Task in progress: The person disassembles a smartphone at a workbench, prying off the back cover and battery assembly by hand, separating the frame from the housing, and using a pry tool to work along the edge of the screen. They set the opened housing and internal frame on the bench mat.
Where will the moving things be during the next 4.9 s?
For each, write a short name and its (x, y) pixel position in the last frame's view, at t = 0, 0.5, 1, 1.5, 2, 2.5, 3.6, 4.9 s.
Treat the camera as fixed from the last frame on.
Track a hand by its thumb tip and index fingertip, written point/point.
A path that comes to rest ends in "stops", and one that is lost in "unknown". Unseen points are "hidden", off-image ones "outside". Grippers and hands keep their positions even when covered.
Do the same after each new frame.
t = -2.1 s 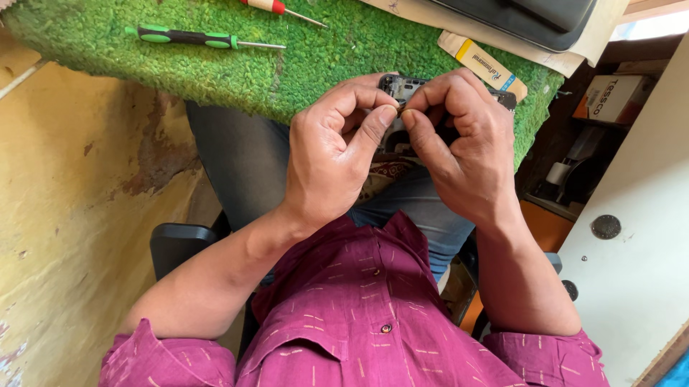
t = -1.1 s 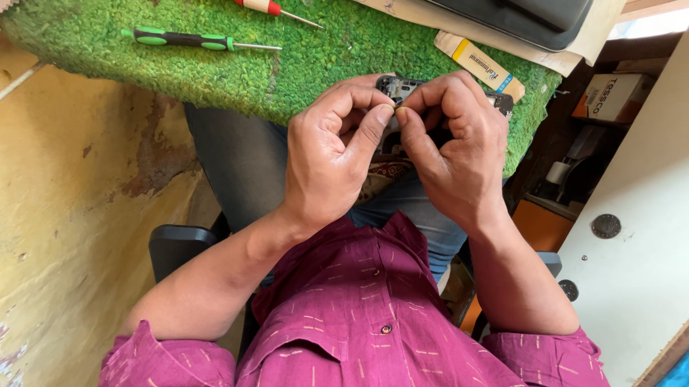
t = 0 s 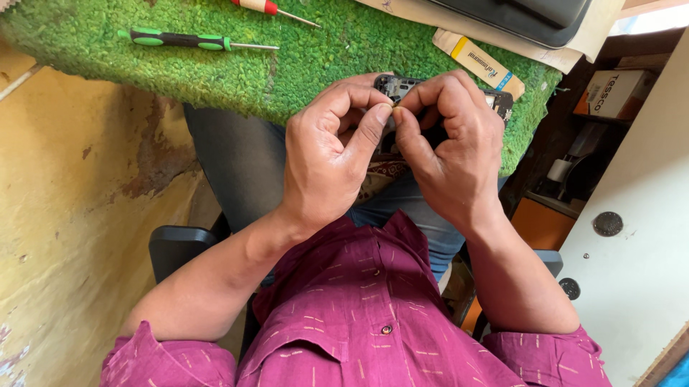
black smartphone body with white label: (433, 118) (433, 118) (433, 118) (433, 118) (433, 118) (433, 118) (408, 68) (409, 29)
left hand: (387, 108)/(389, 107) (398, 91)/(401, 89) (400, 76)/(407, 74) (440, 106)/(436, 106) (448, 116)/(445, 113) (438, 124)/(438, 124) (446, 112)/(446, 99) (503, 102)/(468, 49)
right hand: (401, 112)/(415, 109) (424, 100)/(434, 91) (419, 92)/(428, 85) (507, 119)/(525, 115) (515, 136)/(539, 115) (484, 181)/(524, 104) (515, 138)/(588, 64) outside

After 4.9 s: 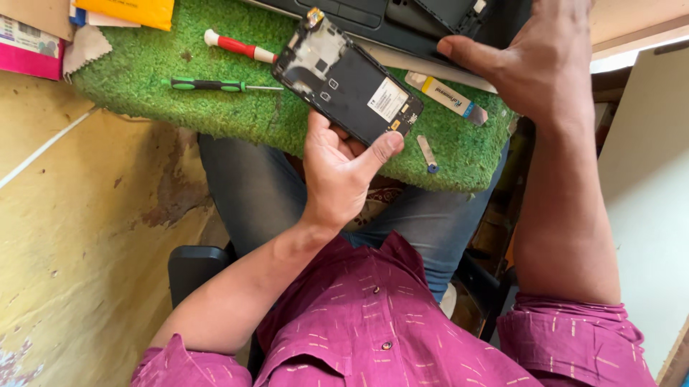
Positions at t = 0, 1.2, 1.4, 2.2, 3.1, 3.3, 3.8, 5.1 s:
black smartphone body with white label: (348, 81) (362, 96) (365, 88) stops
dark plastic phone housing frame: (444, 13) (369, 90) (363, 96) (310, 114) (312, 115) stops
small metal pry tool with blue end: (426, 154) (426, 154) (426, 154) (443, 155) (403, 143) (403, 143) (403, 145) (399, 154)
left hand: (395, 136)/(362, 96) (372, 144)/(354, 169) (393, 189)/(375, 173) (354, 129)/(364, 97) (356, 132)/(366, 116) (358, 133)/(367, 115) (361, 135)/(369, 117) (351, 130)/(371, 124)
right hand: (460, 53)/outside (408, 169)/(571, 63) (397, 175)/(547, 70) (439, 162)/(455, 151) (413, 151)/(410, 141) (419, 146)/(413, 139) (413, 148)/(411, 138) (414, 158)/(410, 151)

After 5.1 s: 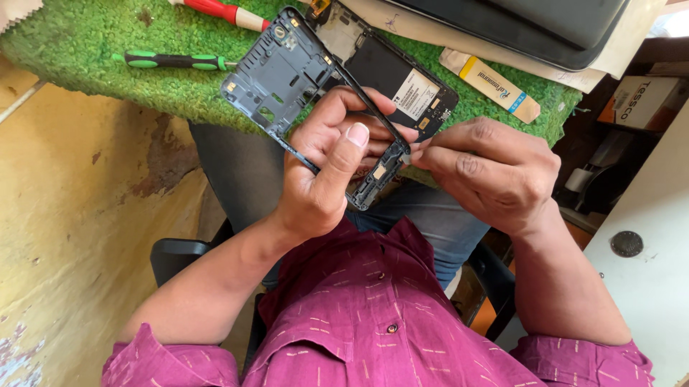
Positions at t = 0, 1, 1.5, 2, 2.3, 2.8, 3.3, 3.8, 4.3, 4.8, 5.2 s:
dark plastic phone housing frame: (317, 110) (315, 111) (309, 108) (307, 110) (319, 115) (386, 95) (451, 41) (427, 39) (372, 60) (388, 49) (382, 48)
small metal pry tool with blue end: (412, 157) (409, 163) (452, 128) (479, 93) (480, 87) stops
left hand: (357, 129)/(381, 116) (355, 133)/(380, 119) (343, 118)/(377, 99) (331, 132)/(373, 111) (355, 151)/(389, 122) (369, 165)/(371, 93) (297, 60)/(288, 32) (287, 65)/(312, 2) (292, 65)/(290, 43) (283, 71)/(277, 19) (287, 82)/(288, 8)
right hand: (429, 155)/(425, 151) (423, 160)/(419, 157) (468, 122)/(462, 118) (471, 107)/(480, 91) (447, 155)/(403, 142) (495, 126)/(392, 119) (449, 134)/(533, 48) (428, 128)/(515, 51) (393, 133)/(464, 61) (403, 123)/(481, 55) (403, 123)/(478, 55)

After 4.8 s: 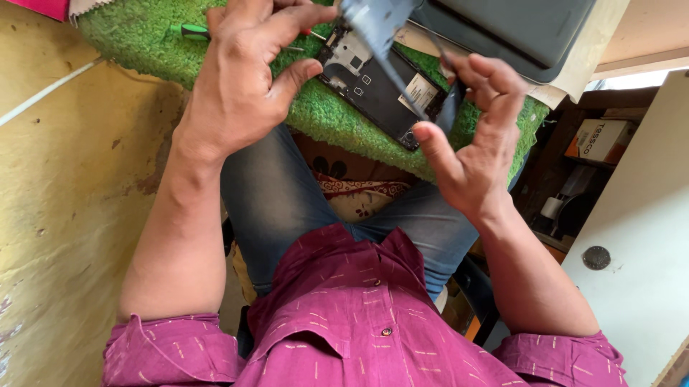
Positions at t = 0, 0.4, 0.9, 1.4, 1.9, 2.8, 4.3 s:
black smartphone body with white label: (380, 84) (380, 84) (380, 84) (379, 83) (379, 81) (378, 83) (413, 104)
dark plastic phone housing frame: (404, 59) (399, 59) (387, 66) (378, 76) (378, 75) (378, 80) (415, 102)
left hand: (316, 70)/(322, 23) (316, 81)/(329, 17) (324, 72)/(336, 48) (310, 67)/(324, 35) (292, 46)/(311, 23) (311, 92)/(313, 53) (381, 101)/(408, 97)
right hand: (412, 122)/(477, 68) (412, 122)/(475, 68) (401, 129)/(465, 73) (390, 143)/(427, 77) (388, 141)/(426, 81) (400, 147)/(433, 82) (473, 119)/(474, 106)

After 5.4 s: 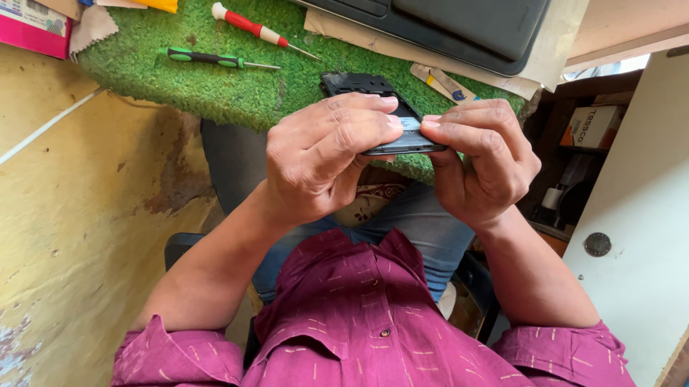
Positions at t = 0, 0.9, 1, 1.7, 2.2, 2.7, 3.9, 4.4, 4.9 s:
black smartphone body with white label: (385, 114) (403, 144) (411, 143) (415, 141) (408, 134) (412, 122) (418, 132) (412, 141) (417, 139)
dark plastic phone housing frame: (385, 112) (403, 142) (411, 141) (415, 141) (408, 134) (412, 122) (418, 132) (412, 141) (417, 139)
left hand: (393, 145)/(392, 125) (393, 160)/(389, 147) (394, 163)/(389, 149) (386, 156)/(391, 138) (368, 142)/(376, 133) (354, 115)/(357, 110) (419, 176)/(423, 152) (408, 168)/(416, 154) (411, 170)/(413, 155)
right hand: (421, 128)/(431, 117) (419, 148)/(427, 132) (424, 145)/(430, 132) (429, 151)/(454, 130) (454, 139)/(479, 128) (471, 127)/(485, 124) (434, 157)/(459, 144) (418, 163)/(440, 154) (426, 153)/(438, 143)

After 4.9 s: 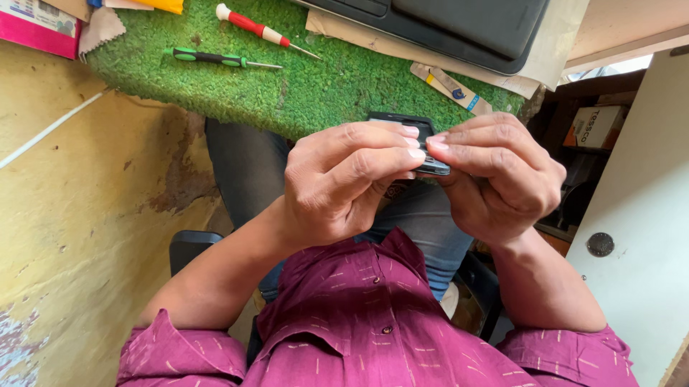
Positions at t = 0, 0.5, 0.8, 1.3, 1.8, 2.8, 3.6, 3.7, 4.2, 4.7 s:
black smartphone body with white label: (418, 138) (420, 143) (422, 145) (410, 142) (408, 145) (412, 144) (400, 133) (401, 132) (401, 121) (415, 71)
dark plastic phone housing frame: (418, 138) (420, 143) (422, 145) (410, 142) (408, 145) (412, 144) (398, 130) (399, 129) (400, 119) (415, 67)
left hand: (412, 168)/(414, 153) (398, 167)/(398, 147) (414, 174)/(420, 150) (400, 173)/(397, 142) (393, 165)/(393, 149) (411, 173)/(415, 156) (417, 185)/(420, 164) (406, 183)/(416, 168) (399, 180)/(415, 169) (402, 157)/(405, 138)
right hand: (427, 151)/(439, 141) (422, 149)/(437, 133) (420, 156)/(433, 141) (429, 155)/(454, 141) (443, 160)/(469, 142) (427, 169)/(458, 149) (438, 165)/(450, 156) (434, 165)/(443, 159) (430, 160)/(433, 160) (419, 152)/(411, 157)

